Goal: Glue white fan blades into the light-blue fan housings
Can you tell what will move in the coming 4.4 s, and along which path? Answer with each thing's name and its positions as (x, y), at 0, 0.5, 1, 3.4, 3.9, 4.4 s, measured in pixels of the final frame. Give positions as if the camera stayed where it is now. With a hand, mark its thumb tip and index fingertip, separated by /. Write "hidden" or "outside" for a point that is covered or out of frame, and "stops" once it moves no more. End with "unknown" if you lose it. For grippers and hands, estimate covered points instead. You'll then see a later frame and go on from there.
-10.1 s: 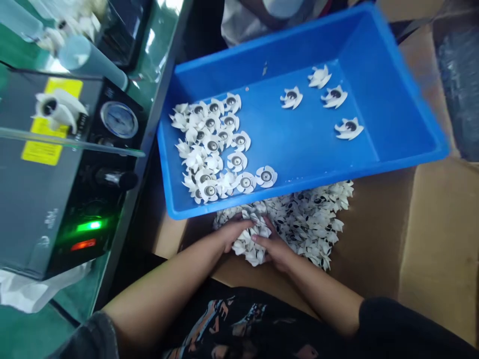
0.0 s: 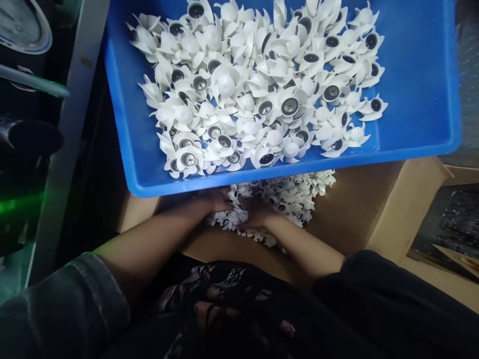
handful of white fan blades: (234, 213) (236, 215) (240, 220) hidden hidden hidden
handful of white fan blades: hidden hidden hidden (230, 213) (234, 217) (238, 223)
right hand: (241, 218)/(242, 203) (244, 223)/(246, 212) (239, 215)/(241, 208) (235, 214)/(237, 202) unknown

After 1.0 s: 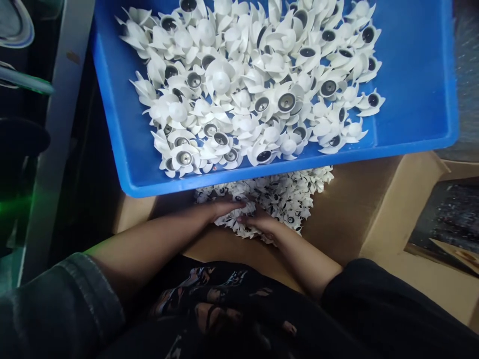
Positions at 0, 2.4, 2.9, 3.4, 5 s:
handful of white fan blades: hidden (229, 210) (233, 215) (238, 220) hidden

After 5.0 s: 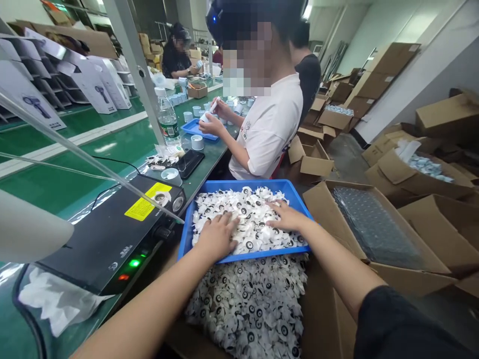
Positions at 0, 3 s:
right hand: (267, 224)/(266, 206) (278, 328)/(281, 275)

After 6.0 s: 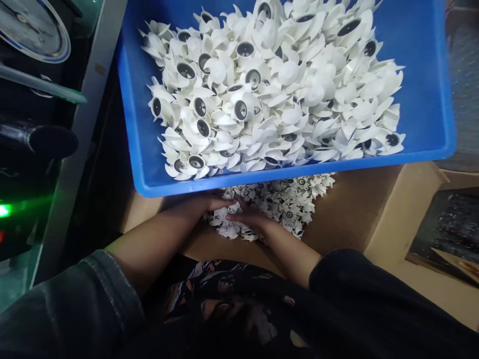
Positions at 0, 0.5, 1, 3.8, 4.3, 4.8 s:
blue plastic tray: (284, 85) (284, 85) (284, 85) outside hidden outside
handful of white fan blades: (228, 217) (229, 221) (305, 236) hidden hidden hidden
left hand: (231, 193)/(228, 193) (241, 200)/(240, 202) (324, 246)/(307, 200) unknown
right hand: (226, 209)/(227, 201) (226, 206)/(225, 201) (301, 269)/(304, 203) unknown

